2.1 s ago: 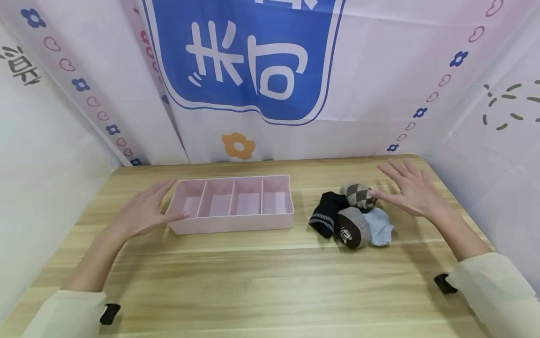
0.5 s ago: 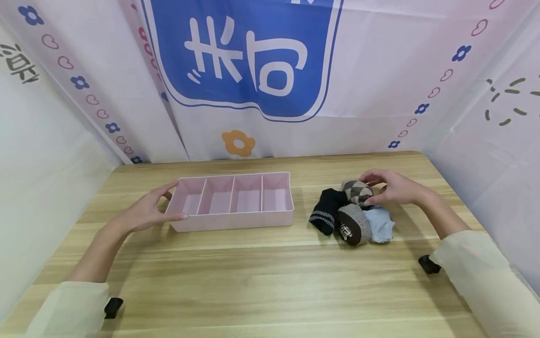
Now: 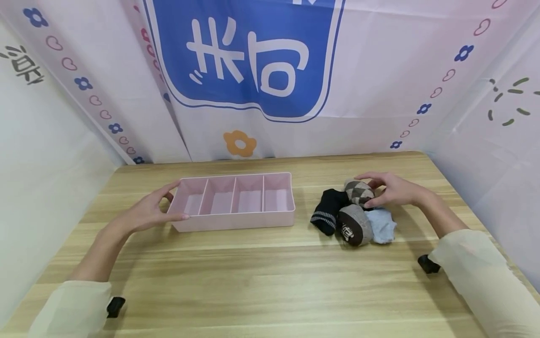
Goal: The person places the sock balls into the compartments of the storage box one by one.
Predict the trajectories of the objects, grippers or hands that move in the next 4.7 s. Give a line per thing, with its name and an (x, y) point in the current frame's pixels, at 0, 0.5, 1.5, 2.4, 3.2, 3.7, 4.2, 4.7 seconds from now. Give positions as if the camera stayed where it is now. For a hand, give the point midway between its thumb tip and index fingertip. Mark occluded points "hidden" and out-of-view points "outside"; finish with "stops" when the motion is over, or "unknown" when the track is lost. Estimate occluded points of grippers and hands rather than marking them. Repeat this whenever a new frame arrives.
brown and beige checkered sock ball: (359, 192) (361, 189) (349, 176) (317, 179) (286, 181) (272, 183) (257, 185) (238, 186)
right hand: (352, 192) (355, 187) (342, 176) (312, 178) (280, 181) (266, 184) (251, 185) (231, 187)

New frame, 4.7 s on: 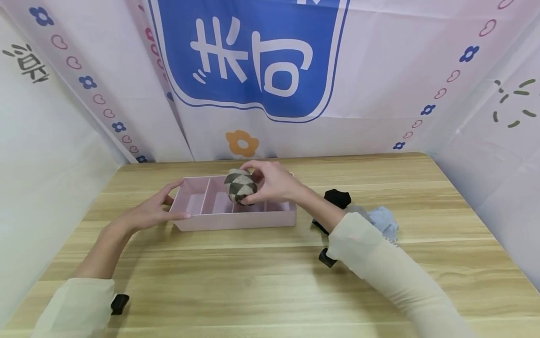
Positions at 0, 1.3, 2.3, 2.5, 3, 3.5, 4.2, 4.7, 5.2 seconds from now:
brown and beige checkered sock ball: (240, 186) (208, 189) (192, 188) (191, 190) (188, 193) (190, 194) (192, 198) stops
right hand: (233, 187) (202, 188) (187, 188) (184, 190) (180, 194) (182, 197) (185, 201) (191, 199) (218, 199)

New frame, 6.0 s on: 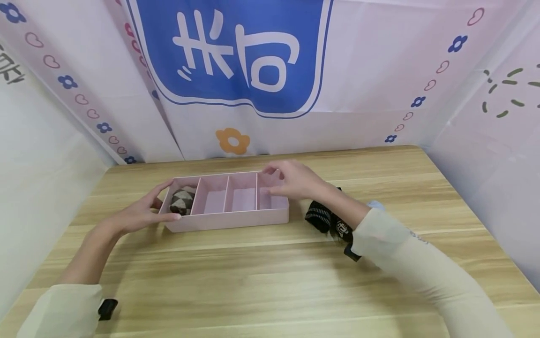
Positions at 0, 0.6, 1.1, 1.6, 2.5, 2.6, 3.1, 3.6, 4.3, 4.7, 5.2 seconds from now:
black sock ball with grey stripes: (319, 216) (319, 216) (319, 216) (322, 208) (320, 209) (319, 209) (318, 209) (316, 206) (313, 198) (309, 192) (301, 187)
right hand: (258, 182) (288, 184) (311, 189) (315, 197) (313, 202) (313, 202) (311, 202) (310, 199) (308, 191) (305, 185) (298, 180)

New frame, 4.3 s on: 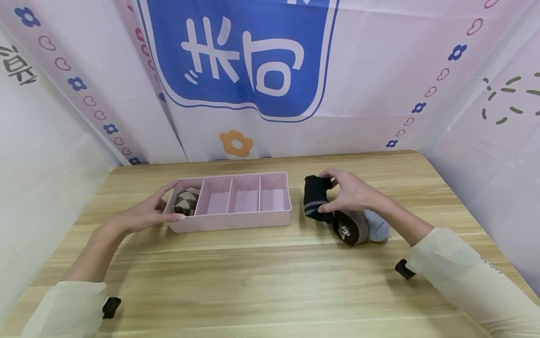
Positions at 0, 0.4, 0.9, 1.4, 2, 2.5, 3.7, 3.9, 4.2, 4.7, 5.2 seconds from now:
black sock ball with grey stripes: (317, 198) (314, 192) (307, 187) (291, 186) (279, 186) (267, 185) (239, 187) (235, 189) (235, 189) (227, 188) (214, 193)
right hand: (311, 193) (308, 187) (301, 182) (286, 181) (272, 180) (260, 180) (232, 181) (228, 183) (227, 184) (219, 182) (207, 186)

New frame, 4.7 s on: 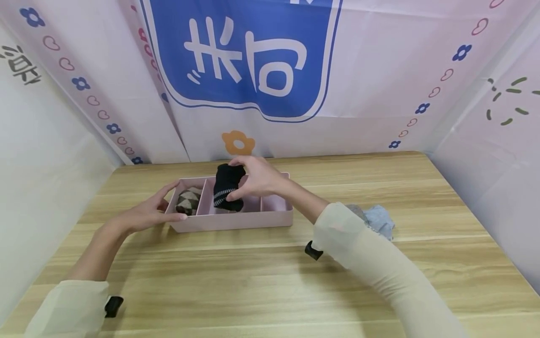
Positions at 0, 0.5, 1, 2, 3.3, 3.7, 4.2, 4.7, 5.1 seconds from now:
black sock ball with grey stripes: (229, 188) (216, 193) (219, 197) stops
right hand: (221, 182) (209, 186) (207, 194) (227, 187) (307, 183) (335, 188) (358, 197) (369, 212) (369, 221)

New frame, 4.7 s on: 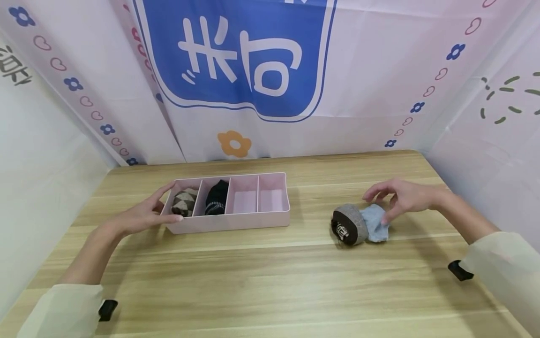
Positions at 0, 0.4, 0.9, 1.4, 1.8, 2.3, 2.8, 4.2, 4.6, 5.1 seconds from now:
light blue sock ball: (375, 223) (375, 224) (374, 223) (377, 214) (377, 200) (363, 189) (348, 185) (298, 180) (284, 180) (266, 186)
right hand: (365, 211) (365, 220) (366, 220) (370, 210) (371, 196) (357, 186) (343, 182) (296, 178) (282, 178) (264, 181)

